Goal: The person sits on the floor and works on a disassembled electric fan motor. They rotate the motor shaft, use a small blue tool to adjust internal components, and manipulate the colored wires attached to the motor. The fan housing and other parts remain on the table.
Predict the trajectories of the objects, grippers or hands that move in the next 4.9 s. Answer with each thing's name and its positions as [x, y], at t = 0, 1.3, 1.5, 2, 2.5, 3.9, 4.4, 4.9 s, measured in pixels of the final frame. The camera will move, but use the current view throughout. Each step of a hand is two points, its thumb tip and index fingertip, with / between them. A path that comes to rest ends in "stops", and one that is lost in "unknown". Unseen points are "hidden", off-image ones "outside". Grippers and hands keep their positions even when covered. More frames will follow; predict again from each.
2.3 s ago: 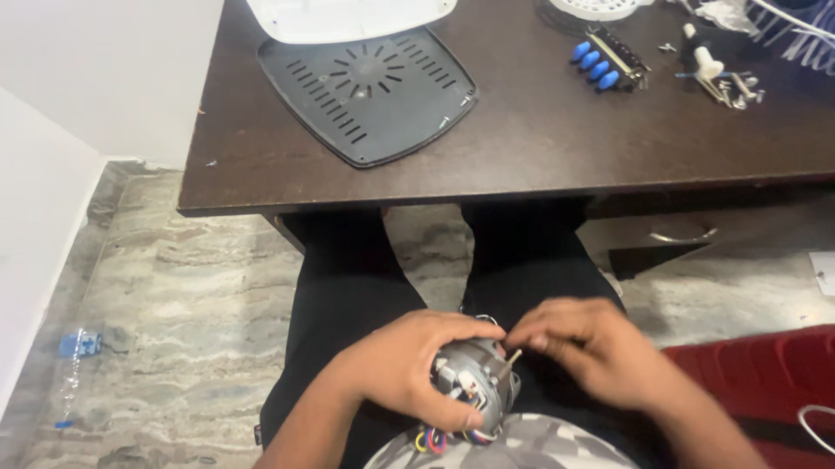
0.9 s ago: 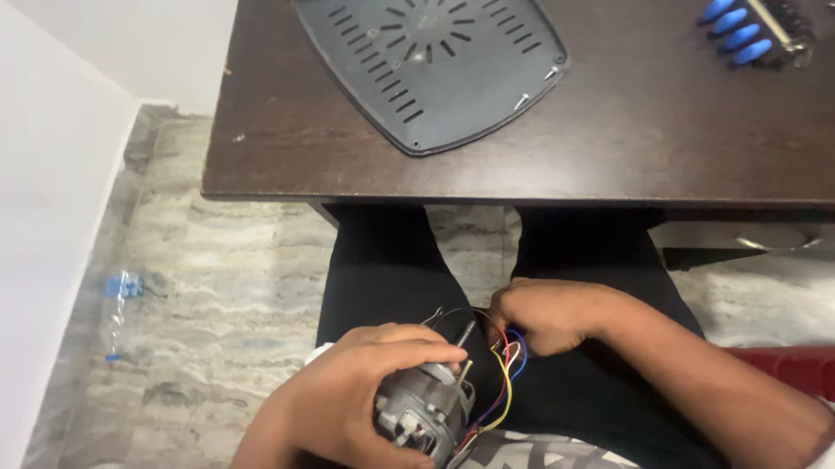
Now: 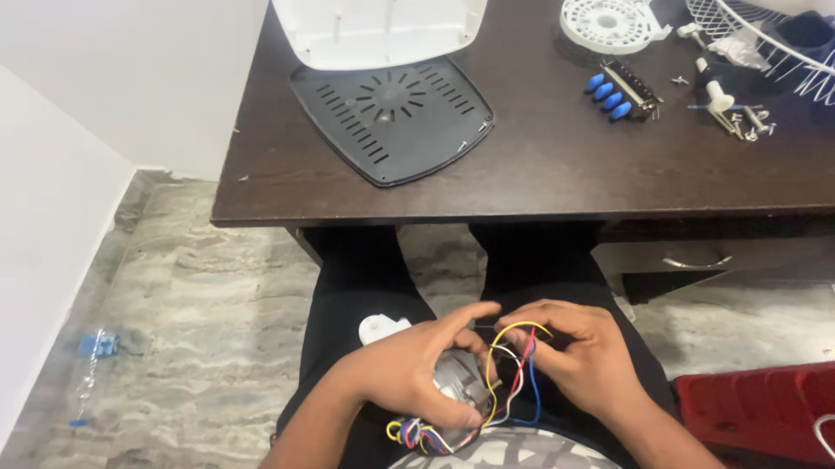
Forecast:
left hand: [471, 424]/[493, 306] [462, 340]/[456, 319] [474, 331]/[460, 319] [470, 369]/[446, 328] [471, 369]/[442, 326] [449, 357]/[446, 324] [496, 422]/[459, 339] [484, 448]/[451, 352]
right hand: [517, 335]/[512, 323] [524, 369]/[520, 351] [510, 373]/[491, 341] [518, 368]/[504, 346] [522, 369]/[477, 340] [485, 364]/[478, 353] [509, 350]/[505, 341] [490, 366]/[491, 346]

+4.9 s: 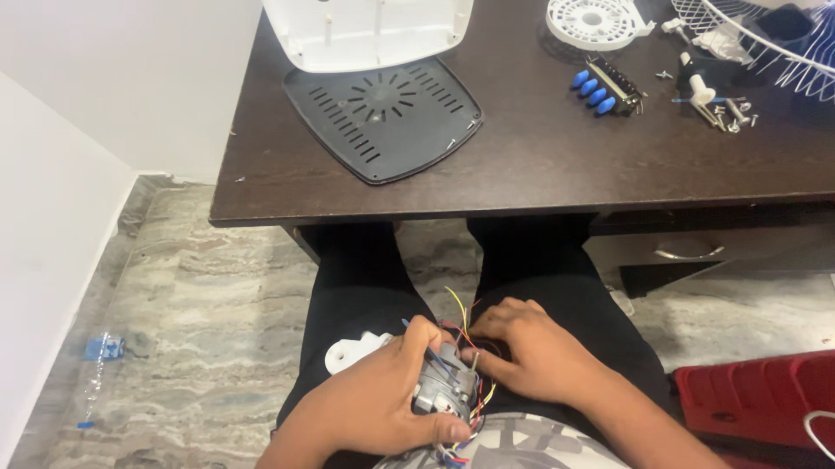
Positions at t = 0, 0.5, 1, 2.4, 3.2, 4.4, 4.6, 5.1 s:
gray metal fan motor with colored wires: [445, 384] [436, 383] [455, 376] [478, 366] stops
left hand: [464, 439]/[433, 348] [451, 399]/[419, 347] [426, 349]/[424, 323] [455, 318]/[458, 309] [461, 319]/[460, 312] [458, 329]/[456, 313] stops
right hand: [473, 360]/[473, 340] [475, 358]/[466, 349] [497, 342]/[488, 323] [511, 328]/[512, 325] [516, 308]/[514, 329] [514, 323]/[515, 333] [517, 315]/[508, 331] [513, 331]/[514, 331]

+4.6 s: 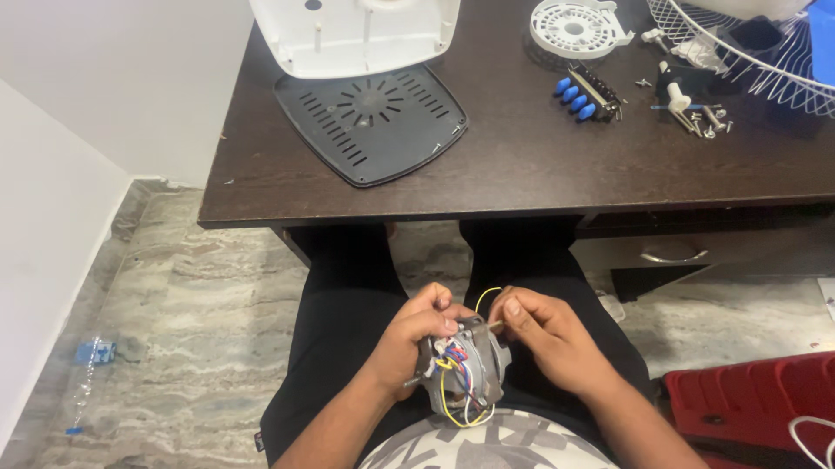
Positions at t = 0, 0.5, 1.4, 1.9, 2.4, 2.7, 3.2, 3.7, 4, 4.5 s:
gray metal fan motor with colored wires: [463, 365] [463, 364] [464, 368] [464, 367] [465, 375] [465, 376] [464, 377] [468, 380] stops
left hand: [445, 325]/[443, 309] [444, 322]/[443, 307] [443, 327]/[442, 309] [446, 328]/[442, 310] [450, 334]/[445, 314] [452, 337]/[446, 315] [453, 339]/[449, 317] [457, 347]/[456, 324] [460, 352]/[457, 330] [462, 353]/[458, 332]
right hand: [502, 310]/[493, 326] [498, 325]/[499, 326] [502, 321]/[497, 322] [500, 316]/[494, 331] [499, 327]/[497, 342] [503, 338]/[503, 335] [501, 341]/[502, 339] [506, 351]/[505, 345] [511, 340]/[499, 346] [509, 344]/[504, 355]

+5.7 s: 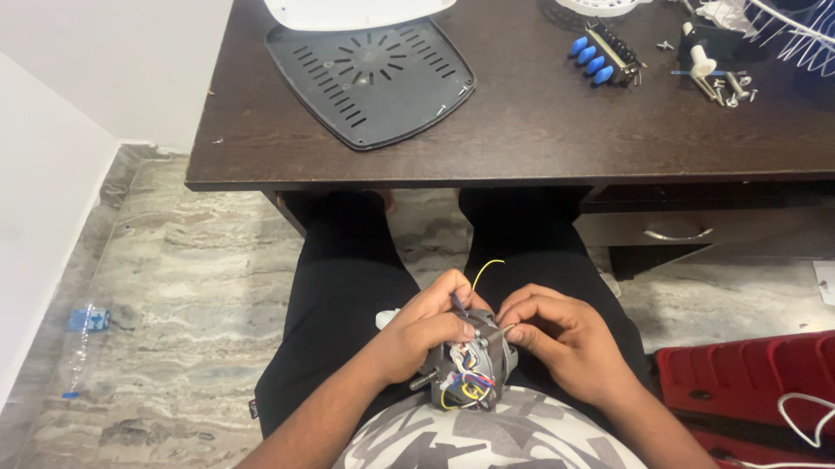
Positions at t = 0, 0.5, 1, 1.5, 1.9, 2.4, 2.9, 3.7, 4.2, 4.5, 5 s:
right hand: [509, 334]/[508, 332] [513, 333]/[514, 327] [512, 336]/[510, 327] [508, 329]/[513, 324] [513, 326]/[510, 326] [509, 335]/[511, 328] [507, 336]/[512, 329] [511, 327]/[507, 322] [507, 339]/[513, 334] [515, 316]/[507, 335] [518, 337]/[516, 326]

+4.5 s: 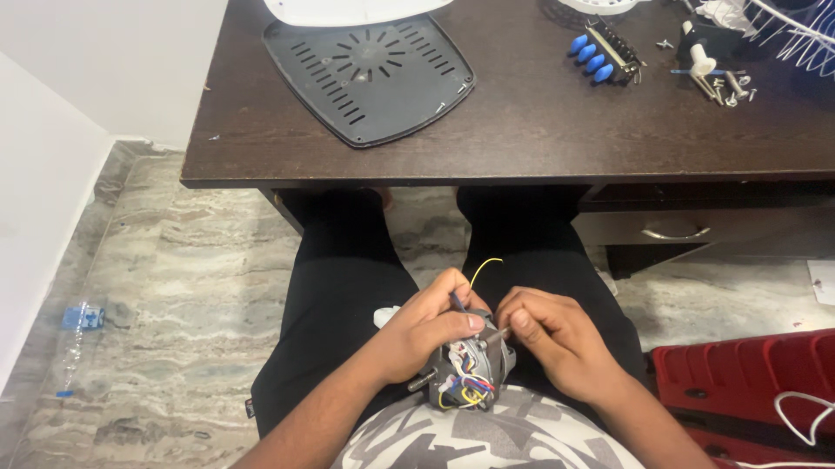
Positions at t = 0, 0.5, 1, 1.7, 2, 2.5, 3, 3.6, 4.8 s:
right hand: [512, 313]/[505, 333] [516, 334]/[514, 323] [508, 323]/[506, 336] [511, 332]/[504, 329] [504, 323]/[502, 334] [504, 323]/[506, 337] [507, 315]/[508, 333] [512, 319]/[505, 333] [507, 339]/[505, 325]

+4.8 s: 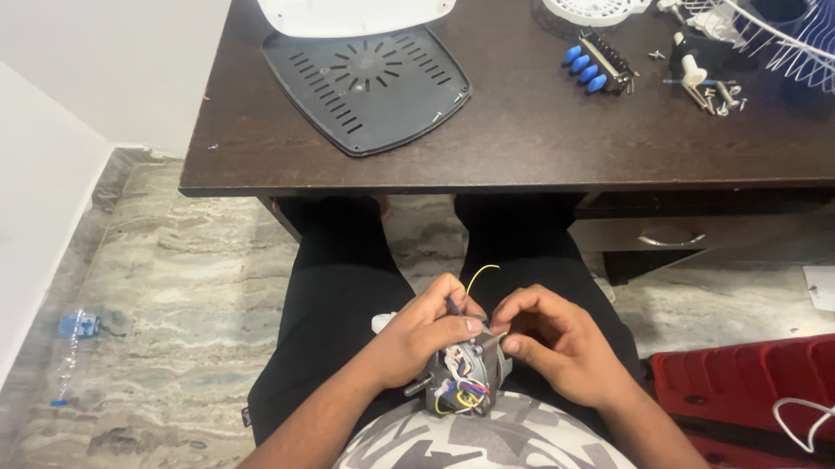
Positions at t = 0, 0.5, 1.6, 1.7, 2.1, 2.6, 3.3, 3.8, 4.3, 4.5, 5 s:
right hand: [505, 342]/[503, 328] [513, 321]/[504, 322] [502, 326]/[502, 335] [505, 330]/[502, 333] [505, 332]/[504, 341] [510, 340]/[512, 327] [509, 338]/[506, 334] [507, 330]/[506, 334] [501, 333]/[507, 337] [500, 329]/[505, 338] [498, 338]/[505, 333]

